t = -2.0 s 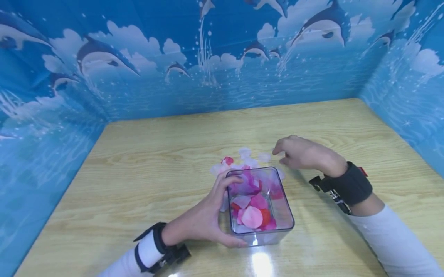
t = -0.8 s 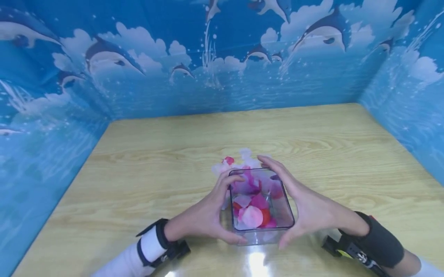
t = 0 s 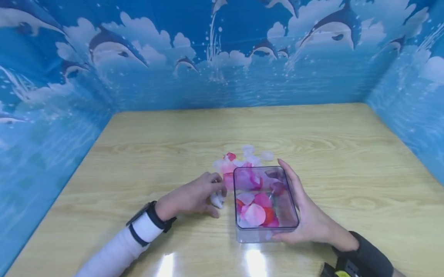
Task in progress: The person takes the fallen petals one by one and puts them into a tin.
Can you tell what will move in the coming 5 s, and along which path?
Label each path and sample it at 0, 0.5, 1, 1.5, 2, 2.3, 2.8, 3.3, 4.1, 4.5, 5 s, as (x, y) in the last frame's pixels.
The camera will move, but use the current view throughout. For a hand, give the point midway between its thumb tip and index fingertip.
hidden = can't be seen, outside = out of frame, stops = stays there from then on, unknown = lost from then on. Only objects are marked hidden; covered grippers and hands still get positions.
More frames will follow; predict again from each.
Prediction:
white petal: (216, 200) (218, 184) (256, 181) (265, 193) stops
translucent pale pink petal: (218, 165) (218, 164) (218, 164) (218, 164) (216, 153) (237, 155) (247, 198) (247, 198) hidden hidden hidden
light pink petal: (226, 168) (226, 168) (226, 168) (226, 168) (226, 168) (226, 168) (226, 168) (226, 171) (257, 198) (259, 205) (259, 205)
left hand: (223, 203) (227, 177) (255, 182) (218, 164) (212, 157) (235, 163) (237, 158) (221, 166) (255, 187) (232, 169) (229, 172)

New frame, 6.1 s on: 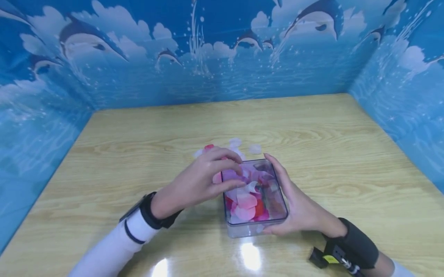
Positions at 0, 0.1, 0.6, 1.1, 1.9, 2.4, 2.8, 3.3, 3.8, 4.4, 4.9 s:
pale pink petal with yellow base: hidden hidden (207, 154) (212, 154) (209, 152) (232, 177) (245, 196) stops
soft pink petal: hidden hidden hidden hidden hidden (199, 149) (200, 149) (203, 156) (231, 168) (248, 202) (248, 202)
rose red petal: (209, 147) (209, 147) (209, 147) (209, 147) (209, 147) (209, 147) (209, 147) (209, 147) hidden hidden (212, 159)
left hand: (239, 179) (235, 169) (202, 168) (208, 151) (207, 154) (234, 175) (206, 151) (204, 162) (233, 169) (210, 167) (210, 163)

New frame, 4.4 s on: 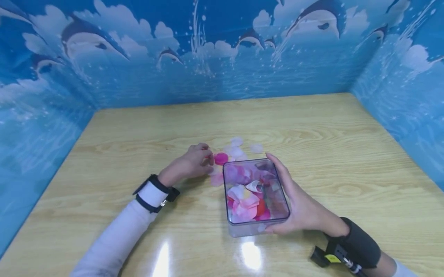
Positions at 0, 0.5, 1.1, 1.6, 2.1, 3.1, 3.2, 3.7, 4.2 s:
rose red petal: hidden (214, 158) (236, 164) (253, 209) (253, 209) hidden hidden hidden hidden
magenta petal: (221, 158) (221, 158) (221, 158) (221, 158) (226, 157) (244, 167) (245, 173) (245, 173) (241, 185)
left hand: (211, 167) (212, 162) (234, 165) (229, 154) (226, 170) (241, 165) (241, 168) (244, 170) (246, 175)

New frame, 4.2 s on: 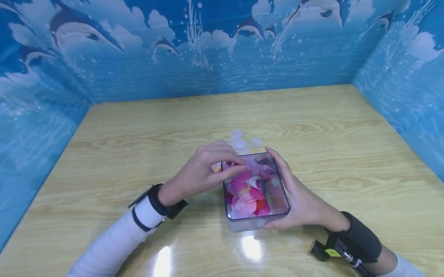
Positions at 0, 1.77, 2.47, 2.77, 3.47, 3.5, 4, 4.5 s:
deep pink petal: hidden hidden (228, 155) (240, 152) (240, 192) (235, 209) stops

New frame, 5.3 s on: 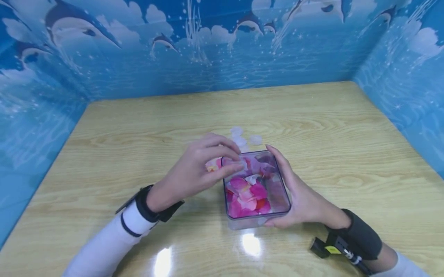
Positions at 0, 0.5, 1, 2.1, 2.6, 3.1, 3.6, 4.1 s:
pale lavender petal: (236, 166) (233, 189) stops
pale pink petal: hidden hidden (219, 162) (233, 157) (244, 205) stops
red petal: (217, 177) (217, 177) (217, 177) (217, 177) (217, 177) (205, 168) (218, 146) (213, 175)
mauve pink petal: hidden hidden hidden hidden (203, 168) (202, 161) (210, 143) (216, 143)
left hand: (238, 162) (222, 156) (222, 166) (233, 150) (221, 149) (200, 161) (214, 145) (217, 143)

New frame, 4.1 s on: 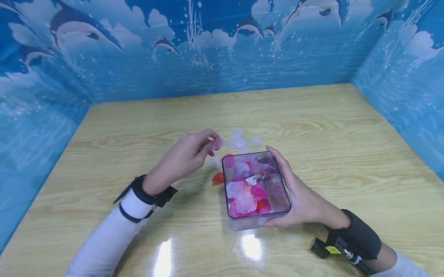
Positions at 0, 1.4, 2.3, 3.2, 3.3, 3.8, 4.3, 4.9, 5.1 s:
mauve pink petal: (216, 144) (246, 190) (246, 190) hidden hidden hidden hidden hidden hidden
translucent white petal: (215, 162) (216, 164) (240, 168) (250, 189) stops
bright pink petal: (229, 161) (229, 161) hidden (227, 160) (226, 160) (228, 139) (239, 162) (243, 212) (243, 212)
left hand: (218, 144) (216, 173) (235, 166) (223, 169) (223, 171) (227, 144) (239, 160) (229, 159) (231, 166)

